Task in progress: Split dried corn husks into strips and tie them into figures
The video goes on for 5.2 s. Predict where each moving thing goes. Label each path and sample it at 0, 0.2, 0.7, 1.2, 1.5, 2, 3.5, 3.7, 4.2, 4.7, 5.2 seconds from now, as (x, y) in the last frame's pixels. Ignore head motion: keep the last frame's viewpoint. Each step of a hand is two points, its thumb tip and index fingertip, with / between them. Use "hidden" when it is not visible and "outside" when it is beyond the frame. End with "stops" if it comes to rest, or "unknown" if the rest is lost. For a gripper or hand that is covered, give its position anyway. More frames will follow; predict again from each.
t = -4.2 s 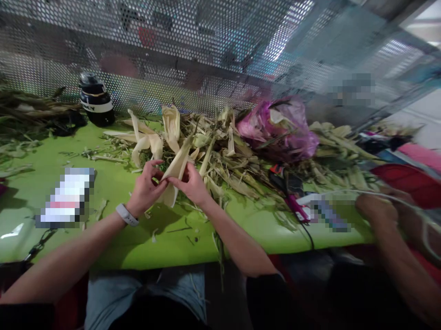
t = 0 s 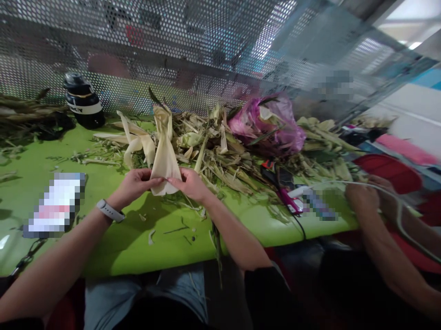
long dried corn husk: (165, 163) (167, 163) (164, 169) (164, 172) (164, 171) (165, 170) (105, 156) (164, 186) (157, 203) stops
pale corn husk piece: hidden hidden hidden hidden hidden hidden (213, 148) (192, 155) (159, 170) (160, 168) (162, 173)
left hand: (163, 181)/(163, 179) (163, 184)/(164, 184) (162, 186)/(162, 187) (161, 186)/(158, 190) (161, 186)/(153, 194) (162, 186)/(158, 194) (136, 201)/(131, 206) (162, 190)/(157, 193) (167, 178)/(165, 177) (163, 180)/(164, 183) (163, 184)/(164, 187)
right hand: (167, 181)/(165, 176) (166, 181)/(165, 177) (167, 183)/(167, 182) (167, 185)/(166, 186) (165, 186)/(170, 190) (166, 187)/(167, 186) (199, 155)/(198, 156) (185, 166)/(186, 159) (165, 182)/(170, 176) (169, 175)/(168, 180) (164, 184)/(166, 185)

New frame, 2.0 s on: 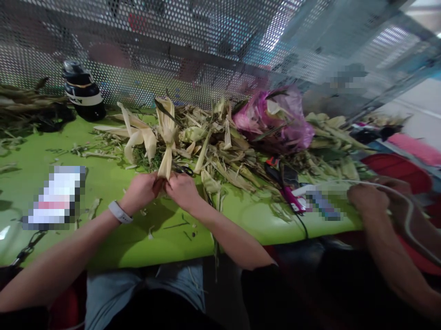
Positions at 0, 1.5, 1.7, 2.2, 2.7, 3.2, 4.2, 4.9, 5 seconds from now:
long dried corn husk: (165, 165) (102, 148) (165, 181) (156, 198) stops
pale corn husk piece: hidden (216, 143) (195, 149) (160, 163) (160, 162) (163, 168) stops
left hand: (163, 180)/(158, 188) (134, 196)/(130, 201) (163, 185)/(157, 188) (167, 173)/(166, 172) (164, 174)/(164, 178) (163, 179)/(164, 182) (162, 182)/(164, 185) (161, 183)/(162, 188) (160, 182)/(160, 188)
right hand: (167, 181)/(168, 181) (201, 150)/(200, 151) (186, 160)/(187, 154) (165, 177)/(170, 171) (169, 170)/(168, 174) (164, 178)/(167, 180) (163, 182)/(164, 182) (164, 182)/(169, 185) (165, 181)/(171, 185)

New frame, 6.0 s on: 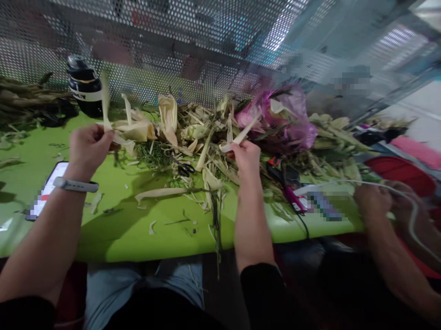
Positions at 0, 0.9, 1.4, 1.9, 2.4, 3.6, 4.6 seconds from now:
long dried corn husk: (160, 192) (159, 193) (164, 184) (166, 186) (174, 165) stops
pale corn husk piece: (241, 136) (140, 144) stops
pale corn husk strip: (107, 119) (126, 150) hidden hidden hidden hidden hidden
left hand: (118, 136)/(120, 138) (149, 168)/(149, 170) (161, 171)/(152, 168) (169, 186)/(164, 187) (172, 174)/(166, 176) (169, 183)/(162, 188) (163, 180)/(159, 188)
right hand: (227, 144)/(226, 146) (163, 192)/(165, 186) (179, 185)/(173, 187) (183, 170)/(177, 172) (171, 167)/(172, 174) (167, 185)/(163, 181) (169, 181)/(172, 186)

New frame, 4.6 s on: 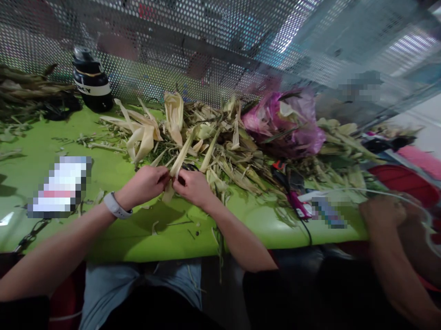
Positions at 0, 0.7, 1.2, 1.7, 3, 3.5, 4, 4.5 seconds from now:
long dried corn husk: (177, 165) (170, 150) (181, 172) (195, 159) (189, 161) (187, 153) (195, 156) (147, 122)
narrow corn husk strip: hidden (207, 159) (187, 166) (202, 154) (195, 158) (189, 151) (199, 153) (152, 176)
left hand: (167, 179)/(163, 187) (162, 163)/(160, 167) (174, 190)/(171, 192) (176, 174)/(178, 181) (170, 176)/(179, 174) (175, 175)/(176, 168) (178, 180)/(175, 186) (147, 144)/(151, 145)
right hand: (173, 181)/(175, 185) (197, 169)/(196, 171) (172, 184)/(171, 178) (182, 163)/(184, 163) (175, 171)/(176, 169) (189, 155)/(199, 145) (184, 159)/(186, 166) (161, 184)/(162, 185)

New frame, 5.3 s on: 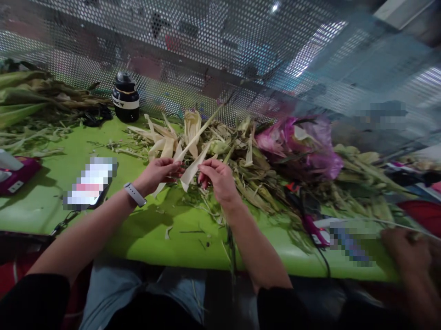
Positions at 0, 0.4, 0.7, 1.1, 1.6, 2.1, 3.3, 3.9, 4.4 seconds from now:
long dried corn husk: (183, 153) (192, 157) stops
narrow corn husk strip: (194, 168) (193, 159) (193, 160) (195, 160) (196, 157) (192, 157) (197, 155) (196, 157) (195, 158)
left hand: (183, 165)/(182, 168) (187, 176)/(185, 176) (188, 176)/(186, 177) (191, 175)/(188, 178) (193, 179)/(195, 177) (193, 183)/(195, 180) (189, 182)/(189, 180) (187, 185)/(191, 179) (189, 178)/(189, 176)
right hand: (197, 166)/(199, 171) (192, 162)/(195, 167) (190, 166)/(193, 169) stops

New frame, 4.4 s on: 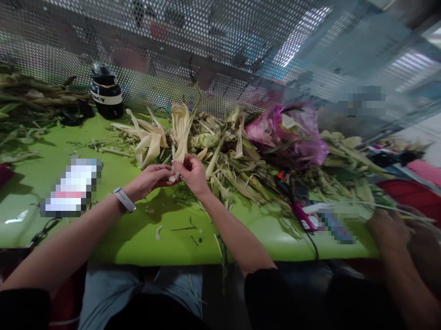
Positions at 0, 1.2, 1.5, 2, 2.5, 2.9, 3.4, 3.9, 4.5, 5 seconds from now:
long dried corn husk: (181, 152) (155, 135) (165, 141) (188, 151) (188, 150) (189, 148) (189, 149) (188, 154) (167, 172) (165, 190)
narrow corn husk strip: (181, 154) (157, 177) (185, 152) (193, 146) (193, 145) (193, 145) (192, 145) (189, 154) (167, 172) (165, 190)
left hand: (176, 176)/(177, 174) (156, 157)/(160, 156) (169, 165)/(170, 162) (181, 181)/(183, 176) (181, 175)/(180, 178) (182, 174)/(179, 178) (180, 175)/(173, 165) (165, 167)/(164, 157) (161, 178)/(164, 170) (156, 167)/(167, 156)
right hand: (175, 162)/(180, 165) (159, 180)/(159, 177) (180, 161)/(186, 157) (187, 155)/(194, 148) (187, 156)/(193, 148) (187, 156)/(193, 148) (186, 155)/(194, 147) (175, 162)/(172, 167) (172, 173)/(168, 172) (160, 180)/(154, 184)

